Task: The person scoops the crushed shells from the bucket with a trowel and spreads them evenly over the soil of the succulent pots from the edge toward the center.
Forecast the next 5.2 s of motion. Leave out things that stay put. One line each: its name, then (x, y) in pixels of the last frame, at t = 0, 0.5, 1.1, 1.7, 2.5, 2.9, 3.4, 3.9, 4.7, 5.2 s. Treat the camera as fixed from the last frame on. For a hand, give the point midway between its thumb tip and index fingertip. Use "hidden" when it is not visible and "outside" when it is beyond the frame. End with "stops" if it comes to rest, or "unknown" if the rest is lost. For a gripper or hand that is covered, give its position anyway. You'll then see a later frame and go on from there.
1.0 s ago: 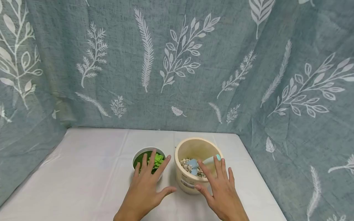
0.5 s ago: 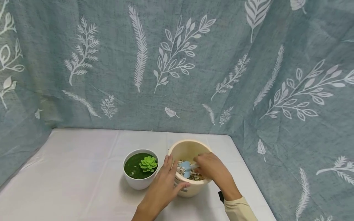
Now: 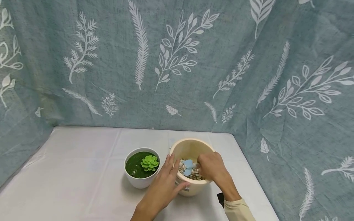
light blue trowel: (191, 166) (201, 158) (184, 159) (154, 173) (152, 176) (154, 178) (188, 156) (198, 156) (192, 168) (194, 162)
left hand: (177, 169) (175, 167) (136, 164) (129, 166) (127, 166) (128, 166) (137, 160) (175, 166) stops
right hand: (192, 165) (204, 159) (189, 161) (161, 169) (161, 161) (166, 164) (190, 155) (199, 151) (189, 165) (195, 160)

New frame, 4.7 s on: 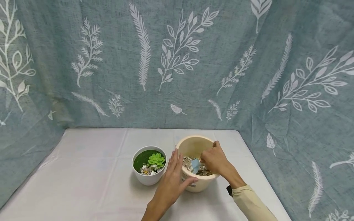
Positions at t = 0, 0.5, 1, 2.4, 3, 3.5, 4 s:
light blue trowel: (198, 165) (199, 159) (208, 154) (151, 154) (153, 147) (175, 141) (206, 158)
left hand: (182, 164) (181, 163) (181, 163) (136, 162) (136, 163) (135, 162) (177, 160)
right hand: (195, 162) (200, 156) (208, 151) (156, 151) (157, 142) (180, 140) (206, 153)

